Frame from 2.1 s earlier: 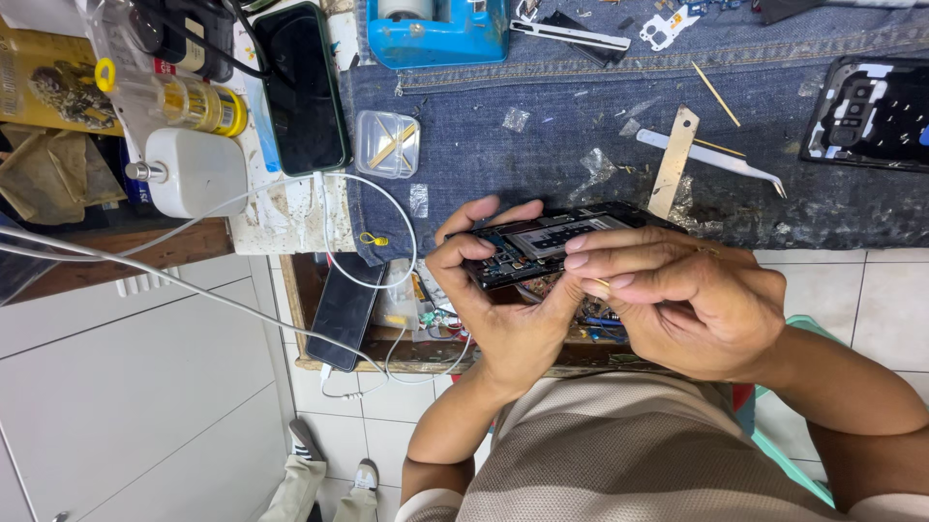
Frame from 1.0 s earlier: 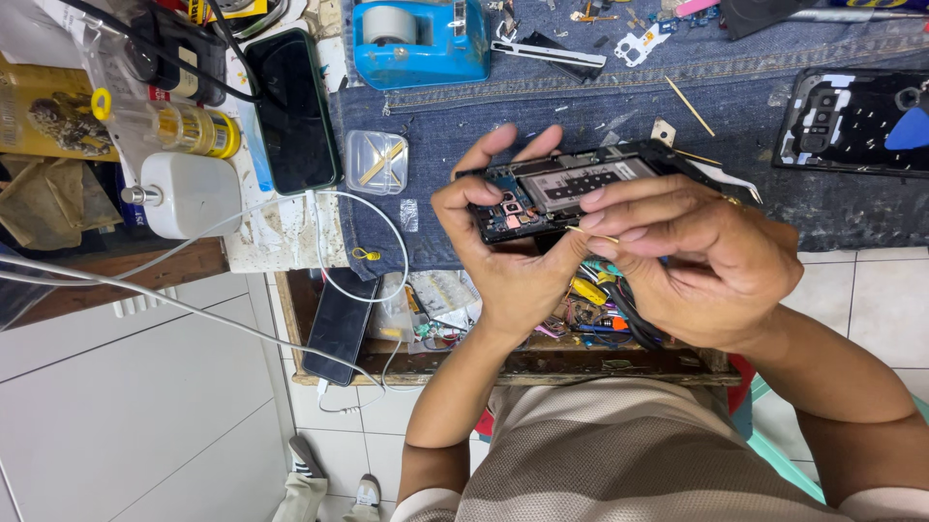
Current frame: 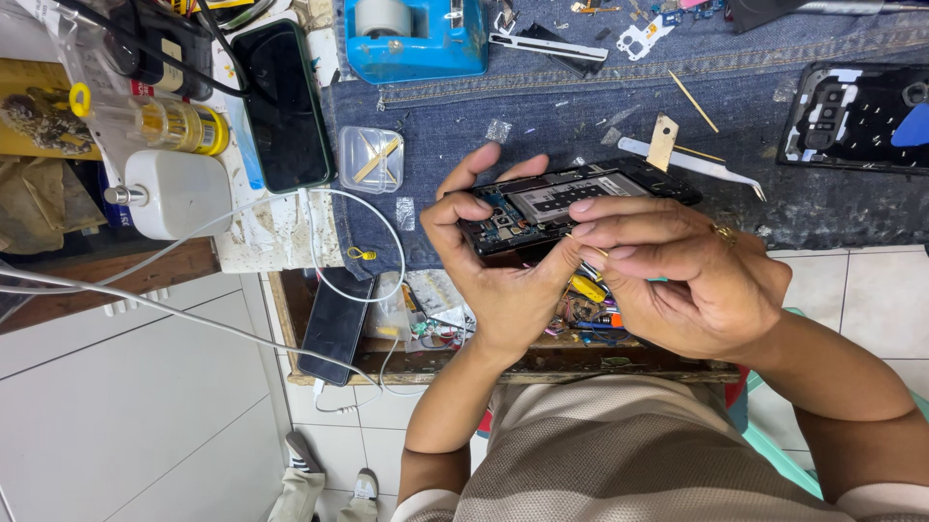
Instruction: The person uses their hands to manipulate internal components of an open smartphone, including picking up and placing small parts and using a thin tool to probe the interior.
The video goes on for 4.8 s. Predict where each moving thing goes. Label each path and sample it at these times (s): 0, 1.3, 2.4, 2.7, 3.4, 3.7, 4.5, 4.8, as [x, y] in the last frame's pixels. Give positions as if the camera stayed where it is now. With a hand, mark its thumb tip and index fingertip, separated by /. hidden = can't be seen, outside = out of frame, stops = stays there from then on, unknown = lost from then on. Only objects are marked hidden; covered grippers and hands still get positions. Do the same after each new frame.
wooden toothpick: [598, 252] [599, 261] [603, 259] [603, 258] [604, 250] [601, 234] [618, 221] [620, 221]
left hand: [586, 239]/[490, 214] [587, 242]/[488, 220] [591, 237]/[491, 221] [589, 236]/[492, 221] [592, 232]/[493, 215] [597, 221]/[497, 202] [618, 212]/[515, 189] [617, 212]/[514, 189]
right hand: [588, 242]/[618, 239] [582, 256]/[620, 252] [583, 262]/[616, 253] [585, 253]/[623, 258] [591, 245]/[628, 244] [596, 252]/[622, 240] [602, 219]/[653, 216] [605, 214]/[657, 214]

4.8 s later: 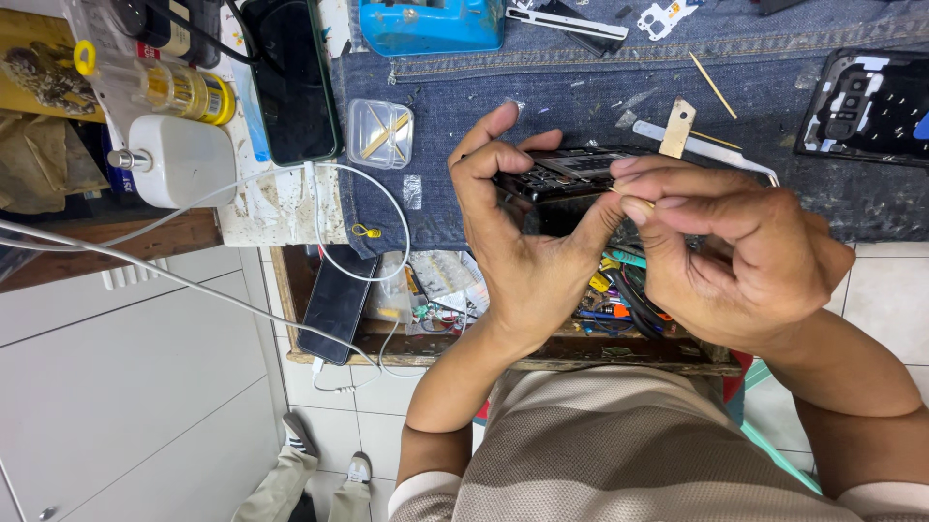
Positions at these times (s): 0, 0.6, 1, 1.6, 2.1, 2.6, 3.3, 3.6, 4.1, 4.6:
open smartphone with exposed battery: [586, 177] [591, 178] [594, 174] [596, 175] [597, 175] [600, 174] [575, 186] [569, 197] [562, 203] [564, 207]
wooden toothpick: [639, 200] [638, 204] [639, 205] [640, 208] [641, 209] [645, 208] [635, 214] [629, 228] [586, 246] [582, 246]
left hand: [633, 194]/[528, 166] [632, 198]/[527, 170] [631, 197]/[526, 170] [632, 199]/[524, 174] [632, 200]/[524, 173] [631, 198]/[528, 174] [599, 212]/[495, 175] [591, 228]/[491, 180] [574, 233]/[484, 200] [577, 231]/[485, 211]
right hand: [622, 193]/[679, 192] [622, 202]/[674, 199] [623, 202]/[674, 198] [630, 200]/[675, 204] [632, 200]/[677, 204] [643, 198]/[680, 202] [634, 220]/[689, 202] [626, 233]/[684, 212] [569, 247]/[616, 242] [571, 243]/[613, 242]

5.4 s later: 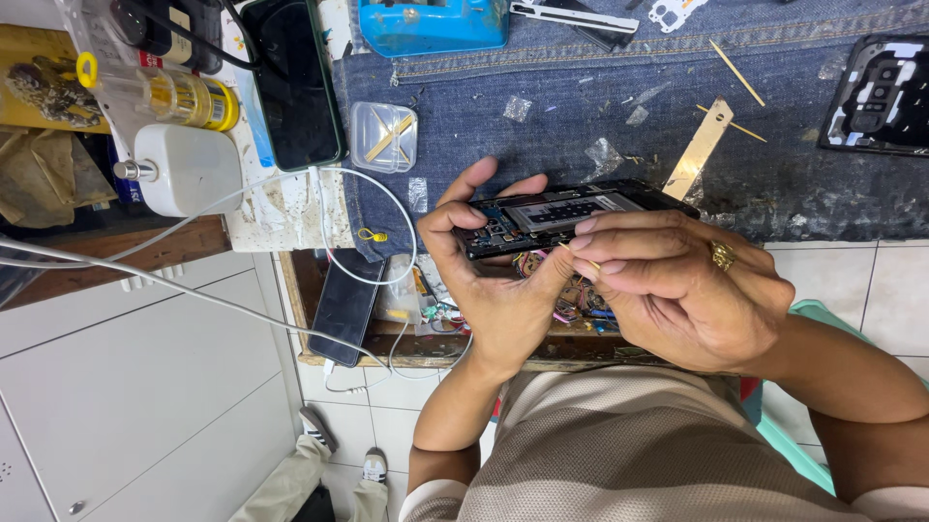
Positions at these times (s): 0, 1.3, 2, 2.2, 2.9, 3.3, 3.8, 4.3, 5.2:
open smartphone with exposed battery: [566, 216] [574, 223] [576, 218] [575, 214] [577, 225] [529, 233] [506, 210] [527, 187] [546, 170]
wooden toothpick: [585, 258] [599, 267] [606, 260] [621, 254] [677, 226] [795, 179] [705, 209] [662, 224] [597, 256]
left hand: [581, 243]/[482, 217] [594, 243]/[491, 221] [598, 242]/[499, 219] [593, 245]/[494, 216] [588, 256]/[500, 211] [529, 275]/[429, 241] [530, 263]/[480, 289] [525, 267]/[506, 264] [588, 266]/[585, 258]
right hand: [575, 261]/[618, 258] [591, 262]/[626, 264] [597, 261]/[636, 259] [606, 254]/[645, 249] [680, 228]/[713, 209] [798, 176]/[838, 158] [713, 209]/[735, 209] [688, 235]/[703, 225] [729, 190]/[728, 191]

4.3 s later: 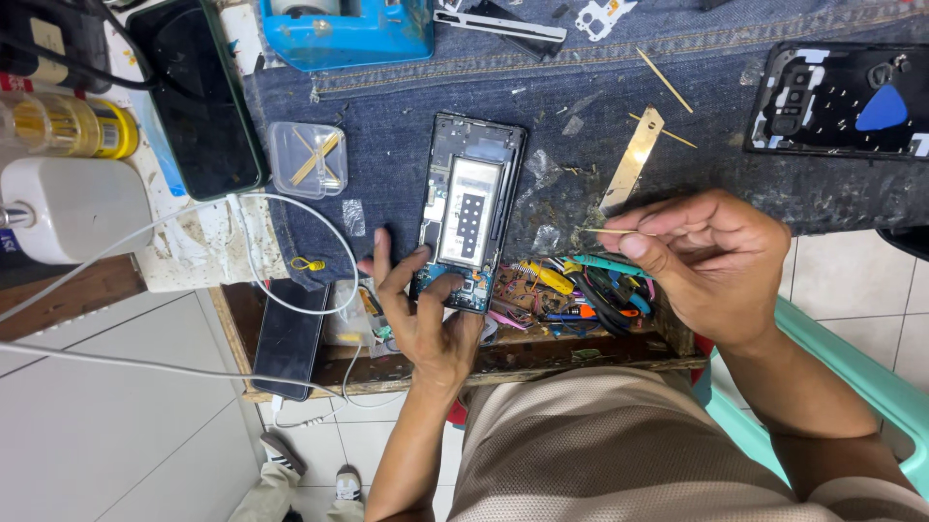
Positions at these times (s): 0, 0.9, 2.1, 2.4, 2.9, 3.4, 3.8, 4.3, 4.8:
wooden toothpick: [610, 231] [548, 272] [532, 202] [568, 174] [569, 209] [579, 211] [575, 221] [585, 233] [589, 241]
short wooden toothpick piece: hidden hidden [601, 152] [588, 180] [590, 210] [597, 221] [597, 239] stops
left hand: [477, 281]/[457, 281] [540, 282]/[536, 274] [539, 214]/[536, 187] [577, 190]/[570, 177] [581, 219]/[569, 213] [589, 230]/[583, 216] [587, 242]/[590, 233] [599, 248]/[594, 235] [602, 257]/[593, 244]
right hand: [635, 240]/[648, 230] [671, 197]/[670, 198] [614, 147]/[621, 131] [609, 165]/[631, 139] [602, 216]/[617, 196] [601, 223]/[619, 208] [608, 241]/[621, 225] [613, 239]/[627, 225] [619, 245]/[618, 236]

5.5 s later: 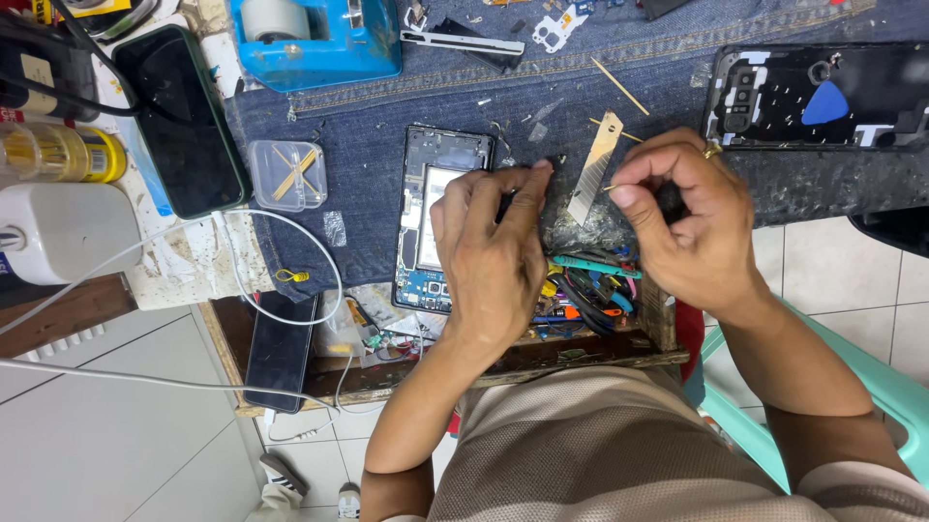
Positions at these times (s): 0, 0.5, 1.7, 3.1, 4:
wooden toothpick: [543, 212] [535, 192] stops
short wooden toothpick piece: [611, 187] [569, 237] [560, 257] [574, 258] hidden
metal utility knife blade: [595, 167] [595, 167] [618, 163] [613, 249] [624, 291]
left hand: [528, 212]/[542, 164] [564, 242]/[560, 238] [556, 265]/[554, 256] [569, 268]/[567, 261] [578, 298]/[599, 289]
right hand: [614, 183]/[627, 178] [589, 228]/[596, 217] [625, 177]/[642, 169] [611, 241]/[634, 232] [622, 320]/[626, 297]

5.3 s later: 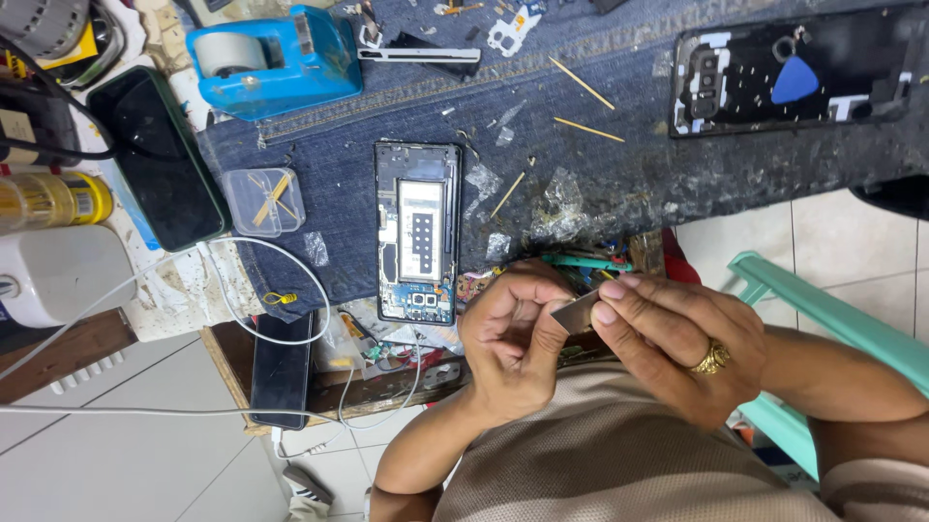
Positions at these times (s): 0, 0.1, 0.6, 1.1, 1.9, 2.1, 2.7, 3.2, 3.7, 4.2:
metal utility knife blade: [579, 312] [571, 311] [572, 315] [573, 312] [575, 320] [577, 324] [570, 325] [573, 321] [581, 314] [616, 236]
left hand: [566, 307]/[563, 297] [565, 304]/[559, 293] [568, 302]/[559, 293] [565, 301]/[559, 292] [572, 303]/[562, 292] [570, 305]/[562, 295] [561, 312]/[561, 299] [560, 308]/[558, 301] [568, 301]/[566, 294] [541, 289]/[548, 286]
right hand: [600, 320]/[601, 304] [594, 321]/[595, 301] [596, 322]/[595, 305] [595, 312]/[595, 301] [591, 319]/[597, 307] [599, 327]/[600, 312] [605, 333]/[600, 316] [604, 321]/[600, 307] [603, 314]/[602, 301] [631, 246]/[650, 234]

